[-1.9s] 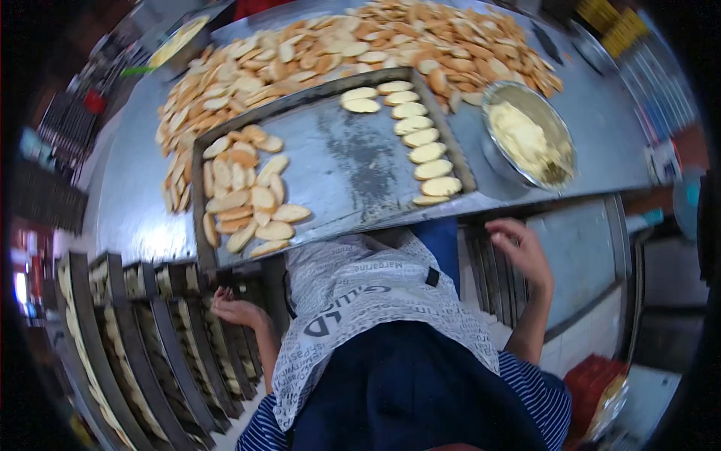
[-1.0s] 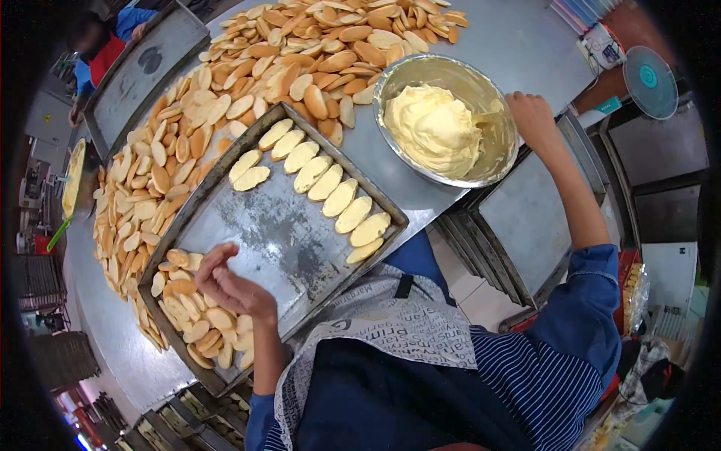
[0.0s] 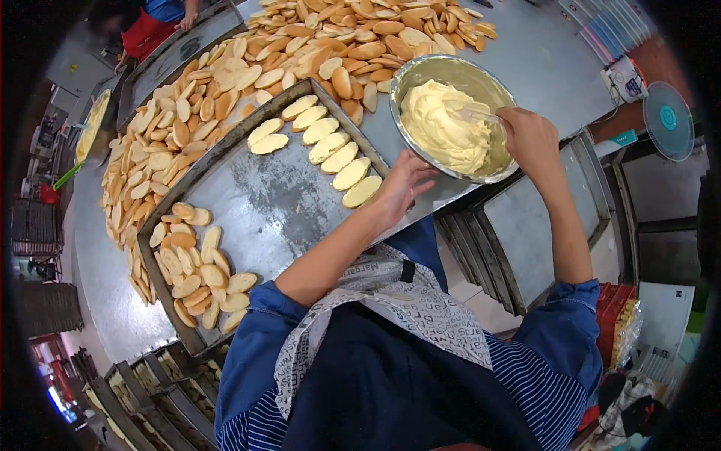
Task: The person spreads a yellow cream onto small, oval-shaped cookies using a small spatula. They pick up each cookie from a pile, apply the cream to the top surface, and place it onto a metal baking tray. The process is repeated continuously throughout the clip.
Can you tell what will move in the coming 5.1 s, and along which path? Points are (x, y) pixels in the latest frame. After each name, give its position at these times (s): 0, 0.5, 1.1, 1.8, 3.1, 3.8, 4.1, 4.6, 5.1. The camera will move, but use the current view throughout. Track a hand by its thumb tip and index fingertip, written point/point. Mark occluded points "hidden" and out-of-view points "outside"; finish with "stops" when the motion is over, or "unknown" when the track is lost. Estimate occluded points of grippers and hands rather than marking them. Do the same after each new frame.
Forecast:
translucent plastic spatula: (482, 115) (483, 103) (492, 96) (463, 129) (469, 152) (434, 151) (340, 162) (335, 182) (337, 185)
oval cookie: hidden hidden hidden hidden (278, 181) (280, 180) (269, 180) (233, 193) (228, 193)
left hand: (427, 160)/(430, 158) (292, 176)/(298, 164) (183, 202)/(176, 208) (188, 217)/(169, 208) (263, 189)/(281, 177) (270, 184)/(288, 168) (264, 184)/(276, 167) (233, 198)/(245, 176) (232, 197)/(237, 177)
right hand: (505, 122)/(504, 117) (496, 105)/(495, 101) (495, 106)/(494, 103) (480, 131)/(479, 130) (483, 145)/(479, 139) (441, 158)/(435, 149) (353, 182)/(338, 168) (360, 190)/(324, 181) (364, 195)/(322, 186)

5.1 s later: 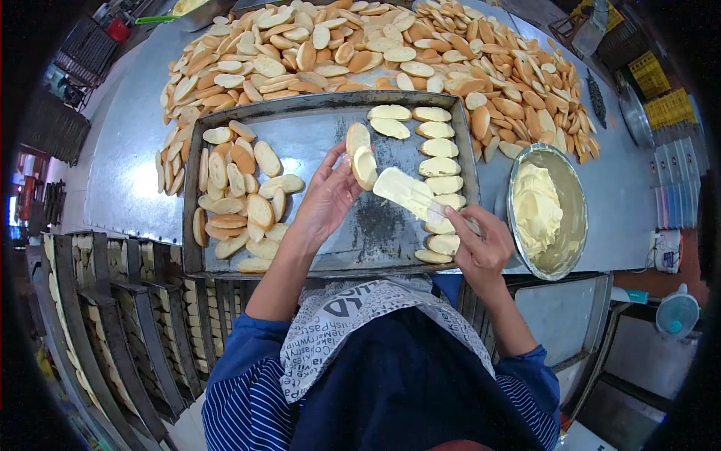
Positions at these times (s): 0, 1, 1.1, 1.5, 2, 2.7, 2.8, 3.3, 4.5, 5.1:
translucent plastic spatula: (417, 200) (497, 184) (500, 186) (528, 193) (558, 209) (543, 218) (544, 216) (474, 189) (437, 175) (472, 169)
oval cookie: (360, 156) (397, 150) (399, 147) stops
oval cookie: (267, 158) (267, 158) (267, 158) (267, 158) (286, 148) (318, 133) (336, 142) (416, 177) (417, 184) (386, 169)
left hand: (350, 158)/(358, 141) (387, 163)/(372, 140) (388, 162)/(371, 136) (394, 160)/(369, 125) (310, 144)/(291, 132) (312, 140)/(317, 129) (322, 143)/(332, 135) (390, 171)/(407, 171) (388, 172)/(402, 163) (373, 167)/(375, 155)
right hand: (465, 235)/(447, 209) (498, 220)/(506, 202) (500, 222)/(509, 204) (524, 225)/(533, 210) (565, 238)/(568, 226) (556, 229)/(552, 227) (556, 228)/(551, 225) (487, 223)/(488, 207) (470, 212)/(456, 186) (490, 202)/(489, 182)

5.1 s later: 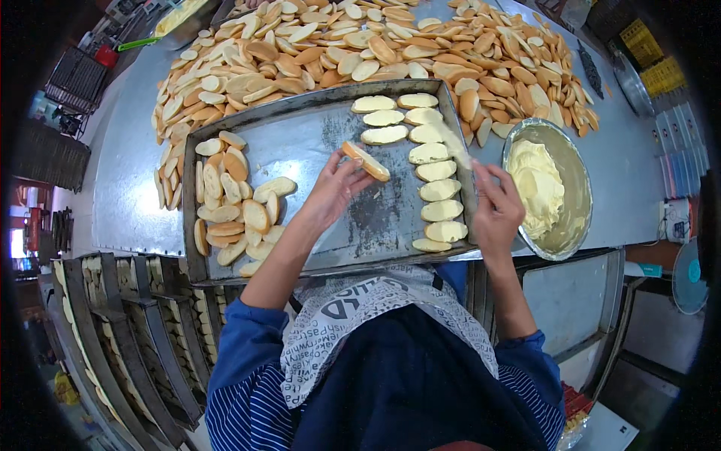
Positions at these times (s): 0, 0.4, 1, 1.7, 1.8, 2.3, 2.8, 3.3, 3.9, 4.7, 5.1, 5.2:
translucent plastic spatula: (460, 151) (543, 175) (535, 212) (549, 190) (540, 183) (415, 174) (419, 186) (419, 165) (531, 170) (544, 198) (557, 182) (532, 171)
oval cookie: (366, 161) (382, 154) (391, 150) stops
oval cookie: (275, 188) (275, 188) (296, 175) (326, 157) (348, 160) (389, 169) (373, 160) (389, 178) (382, 176) (387, 171) stops
oval cookie: (256, 215) (256, 215) (256, 215) (256, 215) (256, 215) (256, 215) (256, 215) (256, 215) (256, 215) (272, 188) (281, 175) (301, 162)
left hand: (360, 160)/(363, 149) (378, 169)/(365, 148) (303, 174)/(296, 162) (313, 151)/(331, 148) (331, 152)/(355, 150) (369, 162)/(388, 157) (352, 152)/(371, 145) (372, 168)/(384, 156) (376, 190)/(364, 168) (270, 224)/(260, 213) (282, 167)/(270, 170) (294, 163)/(286, 167)
right hand: (483, 184)/(479, 163) (549, 211)/(553, 194) (548, 212)/(545, 203) (562, 206)/(558, 197) (554, 203)/(549, 192) (454, 215)/(447, 191) (467, 226)/(450, 200) (457, 202)/(439, 177) (534, 210)/(540, 191) (559, 209)/(556, 204) (568, 203)/(565, 195) (547, 201)/(544, 191)

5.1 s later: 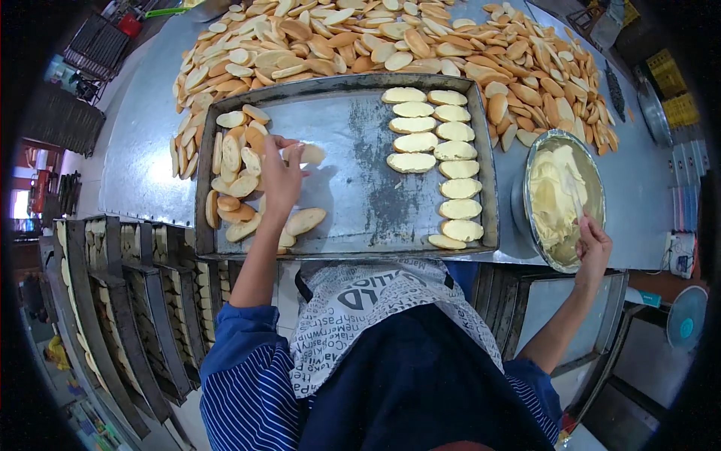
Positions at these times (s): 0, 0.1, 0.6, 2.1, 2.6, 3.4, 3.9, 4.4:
translucent plastic spatula: (575, 195) (553, 181) (439, 172) (422, 187) (410, 185) (570, 187) (556, 218) (504, 182)
oval cookie: (304, 153) (326, 143) (386, 166) (380, 163) (368, 156) (341, 154) stops
golden oval cookie: (292, 192) (292, 192) (292, 192) (292, 192) (292, 192) (292, 192) (292, 165) (403, 160)
left hand: (305, 147)/(293, 148) (318, 144)/(309, 147) (378, 158)/(392, 149) (366, 170)/(370, 146) (366, 167)/(361, 139) (282, 180)/(279, 156) (289, 169)/(282, 154) (380, 148)/(409, 150)
right hand: (583, 217)/(581, 209) (564, 212)/(562, 202) (464, 195)/(462, 182) (464, 222)/(449, 198) (461, 218)/(444, 195) (573, 213)/(573, 199) (567, 224)/(564, 217) (521, 212)/(515, 201)

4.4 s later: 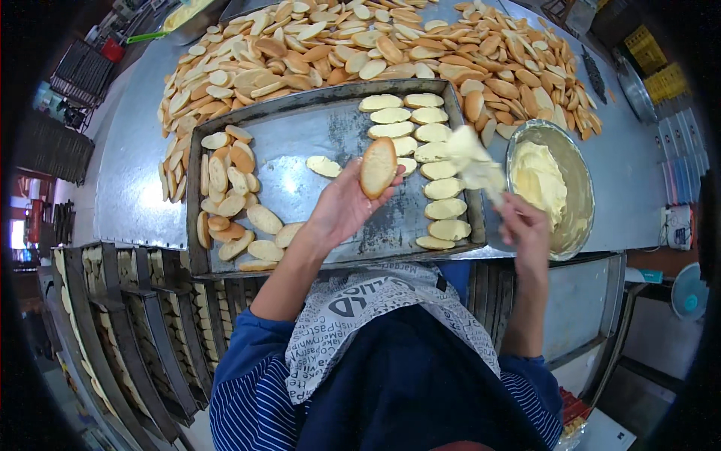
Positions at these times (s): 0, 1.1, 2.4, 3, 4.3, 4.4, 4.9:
translucent plastic spatula: (486, 177) (425, 195) (547, 189) (555, 199) (399, 184) (391, 188) (391, 193)
golden oval cookie: (379, 167) (361, 159) (398, 189) stops
oval cookie: (264, 219) (264, 219) (264, 219) (264, 219) (367, 178) (366, 177) (352, 161)
left hand: (358, 157)/(387, 156) (346, 161)/(358, 141) (390, 199)/(374, 168) (266, 214)/(246, 199) (349, 175)/(370, 166) (347, 174)/(369, 164) (333, 163)/(351, 152)
right hand: (505, 206)/(499, 195) (469, 230)/(451, 206) (559, 215)/(559, 202) (567, 210)/(563, 205) (432, 211)/(422, 191) (428, 218)/(412, 195) (446, 222)/(422, 200)

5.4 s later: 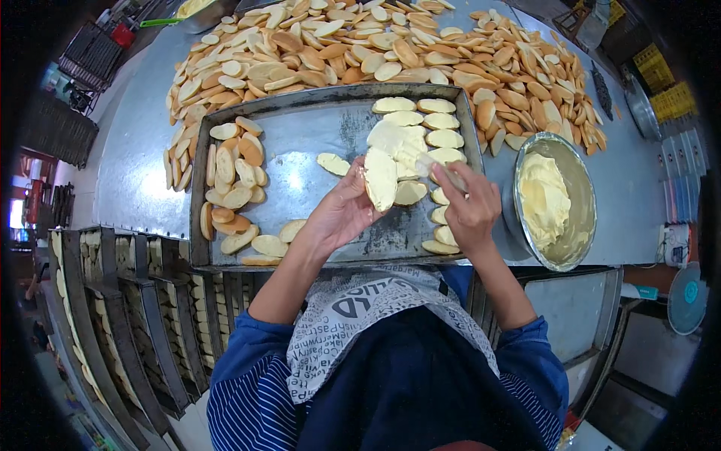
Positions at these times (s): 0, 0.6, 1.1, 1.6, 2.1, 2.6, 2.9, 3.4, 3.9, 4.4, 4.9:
translucent plastic spatula: (417, 159) (403, 195) (487, 199) (551, 214) (540, 222) (560, 223) (557, 218) (541, 214) (531, 205) (423, 203) (421, 219)
oval cookie: (380, 178) (367, 165) (378, 209) (411, 214) stops
oval cookie: (293, 230) (293, 230) (293, 230) (293, 230) (293, 230) (316, 209) (339, 208) (333, 201) (375, 200) (403, 195) (382, 178)
left hand: (361, 171)/(376, 155) (352, 164)/(365, 147) (371, 212)/(367, 194) (400, 227)/(390, 200) (291, 229)/(282, 213) (309, 216)/(299, 201) (330, 212)/(323, 193) (332, 203)/(329, 191) (353, 192)/(373, 183) (382, 188)/(399, 179) (365, 180)/(379, 162)
right hand: (457, 197)/(438, 169) (460, 227)/(437, 202) (516, 239)/(512, 217) (559, 251)/(562, 232) (558, 233)/(551, 222) (576, 236)/(572, 226) (572, 234)/(569, 221) (555, 226)/(550, 216) (546, 226)/(540, 215) (462, 238)/(452, 217) (472, 251)/(452, 229)

